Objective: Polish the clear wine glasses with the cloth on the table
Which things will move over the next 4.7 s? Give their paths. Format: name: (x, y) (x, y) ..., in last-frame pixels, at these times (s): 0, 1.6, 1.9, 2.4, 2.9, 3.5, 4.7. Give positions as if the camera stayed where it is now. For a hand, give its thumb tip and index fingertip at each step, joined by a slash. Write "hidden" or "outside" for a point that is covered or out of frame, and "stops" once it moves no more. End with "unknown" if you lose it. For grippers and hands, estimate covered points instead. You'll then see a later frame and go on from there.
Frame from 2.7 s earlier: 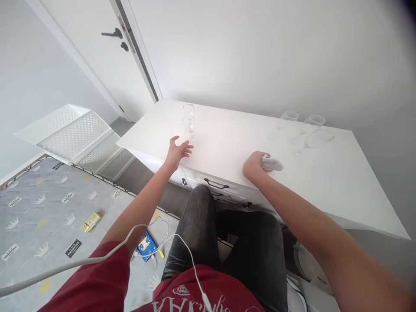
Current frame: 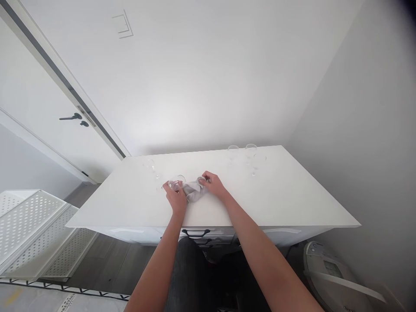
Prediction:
light grey cloth: (194, 190) (208, 175) (218, 179) (203, 184) (202, 184) (209, 181) (220, 175)
clear wine glass: (176, 184) hidden (181, 182) (192, 184) (193, 186) (191, 184) (196, 181)
right hand: (200, 180)/(203, 182) (207, 179)/(212, 170) (220, 173)/(221, 177) (203, 193)/(205, 170) (205, 188)/(203, 175) (212, 177)/(208, 171) (213, 177)/(219, 173)

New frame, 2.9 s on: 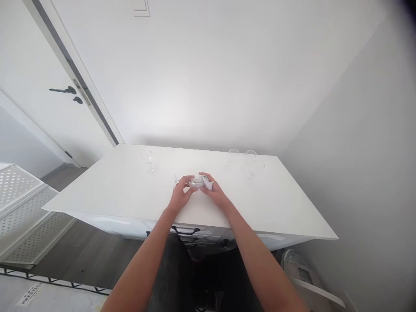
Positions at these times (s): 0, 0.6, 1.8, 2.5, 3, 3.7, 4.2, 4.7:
light grey cloth: (200, 182) (208, 180) (219, 175) (220, 173) (210, 172) (206, 178) (207, 178) (203, 184)
clear wine glass: (190, 182) (189, 180) (193, 177) (205, 174) (202, 172) (203, 178) (204, 179) (205, 181)
left hand: (196, 187)/(195, 178) (195, 186)/(194, 176) (195, 183)/(188, 173) (195, 185)/(193, 190) (195, 185)/(191, 191) (199, 191)/(195, 196) (198, 190)/(195, 196) unknown
right hand: (203, 186)/(201, 173) (212, 176)/(208, 169) (212, 176)/(217, 173) (229, 171)/(228, 171) (226, 170)/(211, 170) (204, 184)/(208, 169) (209, 179)/(206, 171) (200, 193)/(201, 176)

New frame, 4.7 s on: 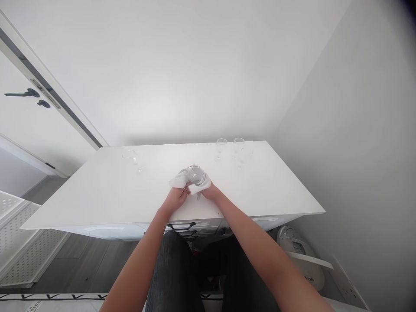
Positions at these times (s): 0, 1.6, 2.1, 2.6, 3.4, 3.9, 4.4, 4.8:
light grey cloth: (192, 179) (189, 182) (192, 187) (194, 185) (192, 182) (192, 184) (193, 188) (209, 166)
clear wine glass: (194, 177) (192, 176) (182, 174) (186, 171) (179, 175) (179, 173) (180, 174) (182, 170)
right hand: (189, 189)/(189, 172) (186, 189)/(189, 179) (186, 182)/(185, 179) (189, 181)/(188, 180) (192, 177)/(192, 176) (187, 187)/(185, 186) (189, 185)/(189, 183) (208, 172)/(208, 169)

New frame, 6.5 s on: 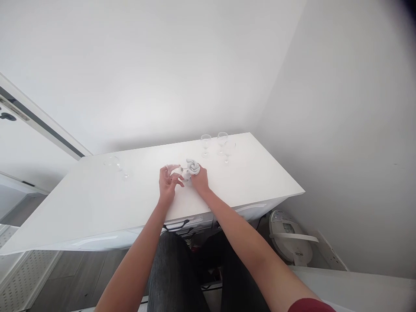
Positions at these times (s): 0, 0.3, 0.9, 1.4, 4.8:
light grey cloth: (191, 170) (191, 166) (188, 175) (179, 189) (210, 177)
clear wine glass: (175, 172) (176, 172) (169, 171) (169, 171) (204, 156)
left hand: (178, 175)/(174, 168) (180, 177)/(174, 169) (176, 173)/(169, 168) (174, 171)/(168, 164) (127, 180)/(110, 179)
right hand: (190, 171)/(191, 171) (190, 169)/(188, 168) (186, 175)/(188, 175) (180, 189)/(175, 185) (215, 183)/(211, 171)

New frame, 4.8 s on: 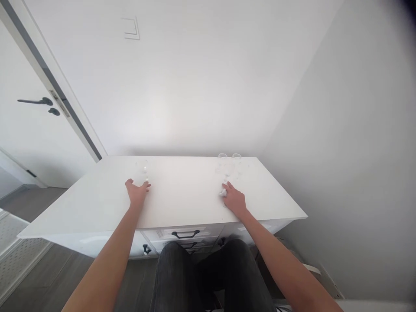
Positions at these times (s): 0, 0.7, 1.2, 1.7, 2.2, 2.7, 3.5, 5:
light grey cloth: (223, 191) (223, 197) (208, 192) (202, 179) (202, 174) (201, 173) (202, 174) (202, 178)
clear wine glass: (142, 171) (159, 175) (182, 181) (191, 176) (195, 176) stops
left hand: (149, 181)/(134, 177) (164, 177)/(161, 177) (186, 183)/(181, 176) (193, 179)/(191, 172) (199, 182)/(194, 176) (199, 180)/(193, 174) (200, 181)/(194, 175) (198, 180)/(190, 176)
right hand: (227, 196)/(223, 185) (220, 195)/(219, 186) (213, 193)/(206, 184) (205, 176)/(203, 171) (202, 174)/(201, 165) (204, 171)/(203, 164) (202, 172)/(200, 171) (203, 174)/(204, 178)

